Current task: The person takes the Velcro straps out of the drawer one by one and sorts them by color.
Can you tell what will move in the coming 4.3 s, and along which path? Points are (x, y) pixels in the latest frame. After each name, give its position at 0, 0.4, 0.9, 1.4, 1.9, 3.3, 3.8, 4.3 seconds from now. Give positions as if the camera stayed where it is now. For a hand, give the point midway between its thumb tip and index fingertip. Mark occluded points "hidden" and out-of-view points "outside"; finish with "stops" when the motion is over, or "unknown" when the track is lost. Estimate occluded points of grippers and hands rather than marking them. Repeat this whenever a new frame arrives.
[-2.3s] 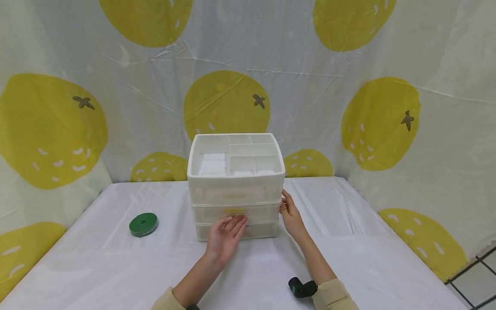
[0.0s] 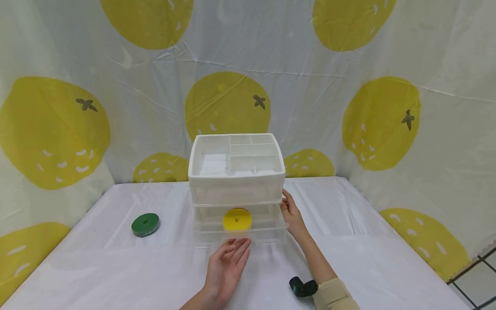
left hand: (239, 241) (240, 245) (254, 252) (270, 259) (245, 228) (249, 230) stops

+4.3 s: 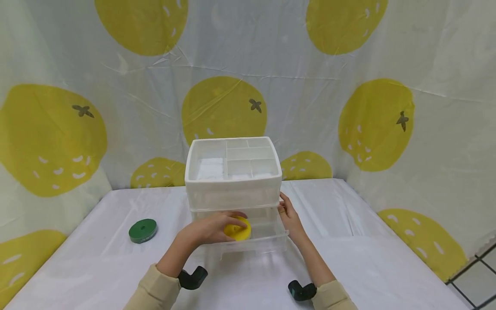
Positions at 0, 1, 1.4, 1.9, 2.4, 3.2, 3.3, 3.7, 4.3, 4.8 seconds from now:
yellow Velcro roll: (237, 229) (238, 231) (235, 227) (223, 225) (206, 223) (179, 224) (172, 225) (154, 236) (138, 242) (134, 249)
left hand: (246, 237) (246, 241) (243, 238) (230, 235) (214, 233) (187, 234) (181, 236) (164, 245) (151, 248) (143, 253)

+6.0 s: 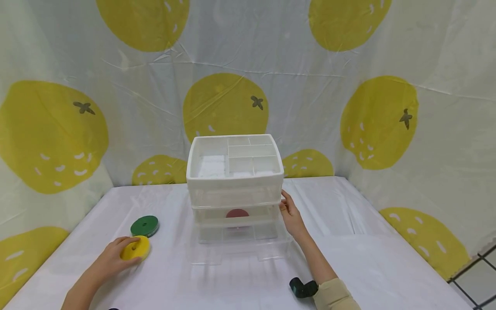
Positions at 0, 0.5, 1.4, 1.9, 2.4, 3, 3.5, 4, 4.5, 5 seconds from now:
clear plastic drawer: (239, 239) (239, 239) (239, 239) (239, 239) (239, 239) (240, 239) (239, 237) (239, 233) (238, 228) (237, 222)
left hand: (145, 251) (146, 247) (170, 235) (192, 247) (208, 258) (211, 260) (213, 256) (211, 248) (213, 238) (215, 228)

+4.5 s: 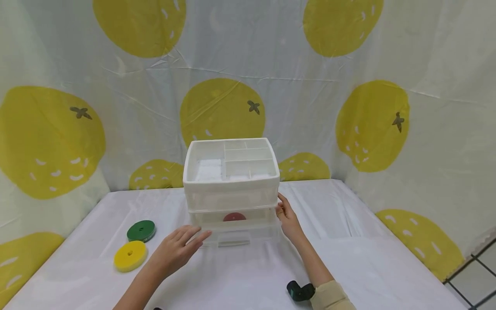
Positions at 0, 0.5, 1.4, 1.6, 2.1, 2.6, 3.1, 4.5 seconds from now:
clear plastic drawer: (235, 231) (234, 225) (233, 221) stops
left hand: (210, 241) (211, 232) (212, 224) (212, 224) (215, 224) (222, 228) (233, 237) (239, 234)

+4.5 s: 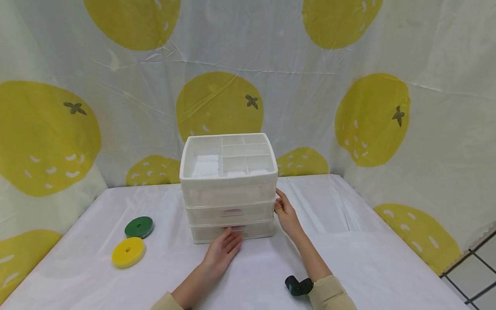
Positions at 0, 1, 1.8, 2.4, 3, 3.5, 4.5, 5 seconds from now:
clear plastic drawer: (233, 232) (233, 233) (234, 240) (234, 245) (234, 251) stops
red Velcro roll: (231, 221) (231, 221) (233, 231) (234, 237) (234, 244) stops
left hand: (237, 231) (234, 232) (237, 243) (238, 252) (239, 260) (255, 272) (245, 242) (248, 249)

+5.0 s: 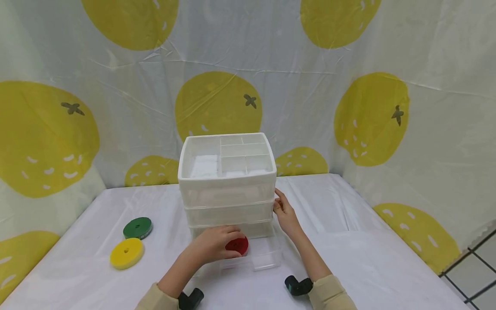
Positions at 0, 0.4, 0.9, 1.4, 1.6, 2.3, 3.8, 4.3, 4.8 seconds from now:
red Velcro roll: (236, 245) (236, 244) (236, 245) (235, 245) (235, 246) (235, 246) (233, 245) (230, 243) (226, 242)
left hand: (247, 249) (245, 250) (245, 252) (244, 253) (244, 254) (243, 254) (241, 254) (240, 251) (235, 250)

